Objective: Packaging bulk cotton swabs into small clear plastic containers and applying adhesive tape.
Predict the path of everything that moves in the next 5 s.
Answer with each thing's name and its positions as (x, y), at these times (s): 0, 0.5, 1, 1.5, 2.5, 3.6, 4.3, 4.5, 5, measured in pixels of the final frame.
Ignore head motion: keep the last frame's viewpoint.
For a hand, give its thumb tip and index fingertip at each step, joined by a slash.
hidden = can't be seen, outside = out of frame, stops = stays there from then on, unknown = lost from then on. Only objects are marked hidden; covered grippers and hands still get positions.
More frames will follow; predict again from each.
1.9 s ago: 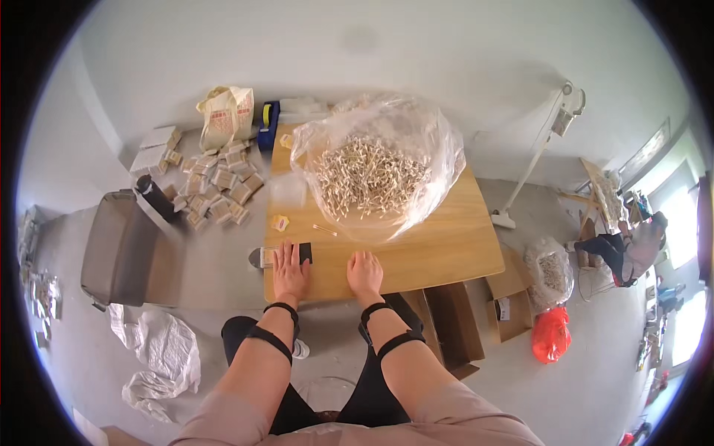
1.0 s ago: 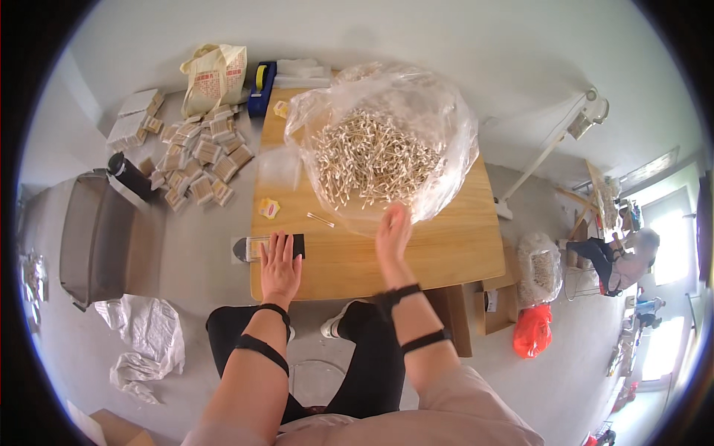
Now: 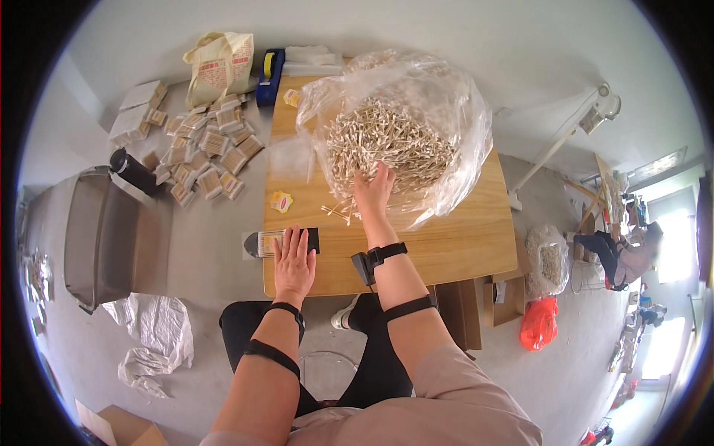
heap of cotton swabs in clear plastic bag: (388, 151) (379, 153) (381, 152) (383, 151) (374, 154) (369, 169) stops
left hand: (311, 252)/(304, 230) (309, 256)/(302, 235) (310, 255)/(303, 233) (310, 254)/(304, 233) (309, 254)/(304, 234) (308, 253)/(301, 232) (306, 251)/(299, 231) (307, 253)/(305, 235) (320, 249)/(321, 238)
right hand: (359, 173)/(376, 162) (429, 157)/(455, 157) (426, 169)/(441, 154) (378, 166)/(394, 151) (389, 176)/(401, 163) (359, 226)/(366, 204) (337, 240)/(334, 238) (369, 228)/(368, 224) (354, 244)/(349, 238)

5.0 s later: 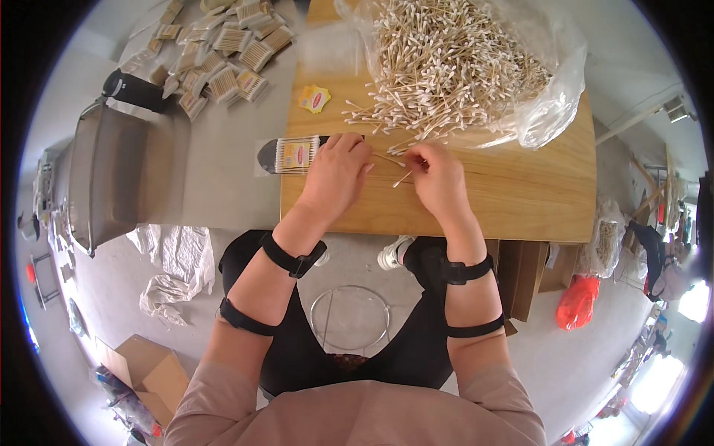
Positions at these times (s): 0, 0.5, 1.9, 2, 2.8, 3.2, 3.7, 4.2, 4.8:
small bunch of wooden cotton swabs: (390, 163) (386, 176) (384, 177) (384, 177) (376, 173) (381, 174) stops
left hand: (367, 166)/(370, 151) (366, 170)/(364, 167) (372, 166)/(375, 155) (371, 168)/(375, 156) (362, 159)/(368, 151) (369, 160)/(378, 149) (373, 162)/(379, 158) (368, 157)/(377, 149) (362, 162)/(378, 145)
right hand: (414, 165)/(409, 157) (412, 175)/(411, 172) (409, 168)/(406, 162) (408, 168)/(405, 162) (391, 168)/(391, 165) (430, 146)/(428, 140) (442, 155)/(442, 142) (438, 157)/(440, 153) (420, 146)/(417, 140)

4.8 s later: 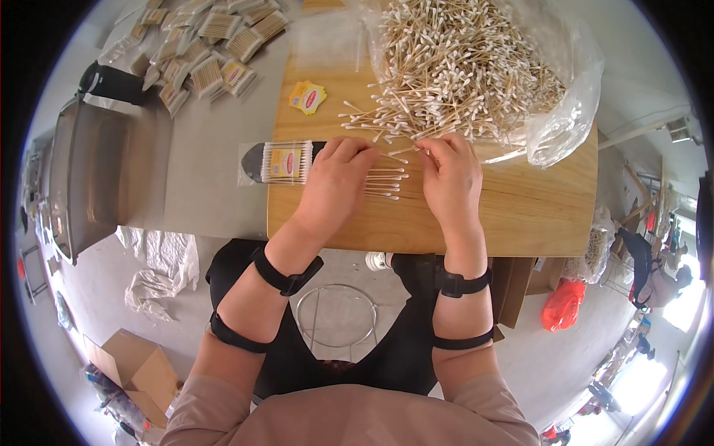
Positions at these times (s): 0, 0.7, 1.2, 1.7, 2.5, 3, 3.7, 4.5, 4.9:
left hand: (358, 170)/(377, 153) (367, 164)/(371, 157) (376, 168)/(374, 164) (365, 158)/(363, 155) (363, 156)/(363, 151) (360, 163)/(363, 158) (320, 147)/(352, 124) (328, 131)/(356, 120) (382, 144)/(383, 123)
right hand: (423, 155)/(420, 148) (394, 159)/(395, 155) (463, 140)/(464, 138) (423, 159)/(423, 151) (426, 168)/(423, 165) (416, 167)/(414, 161) (410, 159)/(381, 150) (463, 141)/(446, 127) (470, 143)/(472, 141)

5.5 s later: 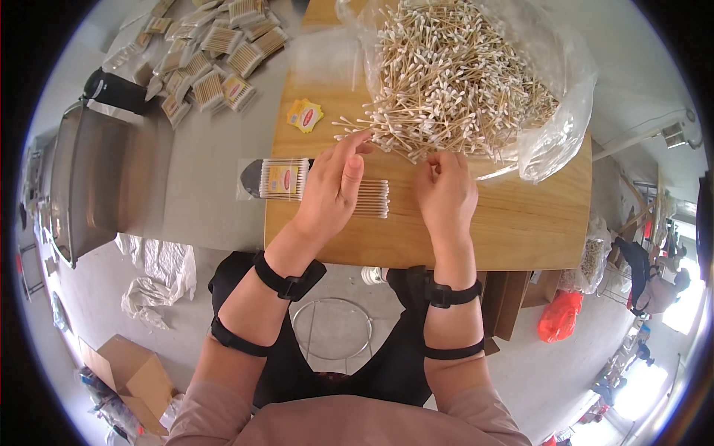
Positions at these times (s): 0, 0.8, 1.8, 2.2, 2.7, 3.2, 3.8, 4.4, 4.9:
left hand: (361, 155)/(367, 134) (329, 140)/(355, 131) (348, 153)/(364, 139) (357, 157)/(370, 143) (362, 160)/(365, 142) (368, 164)/(366, 145) (371, 172)/(367, 161) (356, 161)/(362, 153) (365, 174)/(364, 166)
right hand: (428, 165)/(433, 166) (393, 175)/(393, 170) (401, 172)/(402, 170) (392, 170)/(390, 163) (386, 162)/(390, 163) (393, 175)/(396, 173) (395, 181)/(396, 178) (412, 167)/(415, 158) (420, 171)/(425, 164)

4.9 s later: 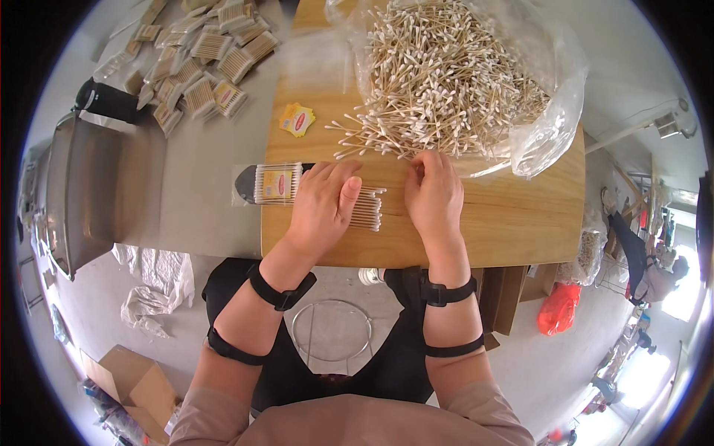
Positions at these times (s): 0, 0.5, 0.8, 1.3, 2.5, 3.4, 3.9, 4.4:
left hand: (361, 177)/(359, 168) (344, 167)/(353, 156) (327, 156)/(348, 153) (315, 154)/(347, 148) (315, 158)/(349, 142) (320, 177)/(348, 153) (307, 177)/(338, 152) (341, 203)/(341, 168)
right hand: (415, 172)/(419, 164) (432, 179)/(433, 168) (447, 171)/(447, 160) (482, 168)/(481, 158) (403, 166)/(378, 152) (399, 187)/(379, 162) (402, 182)/(379, 159) (409, 180)/(397, 160)

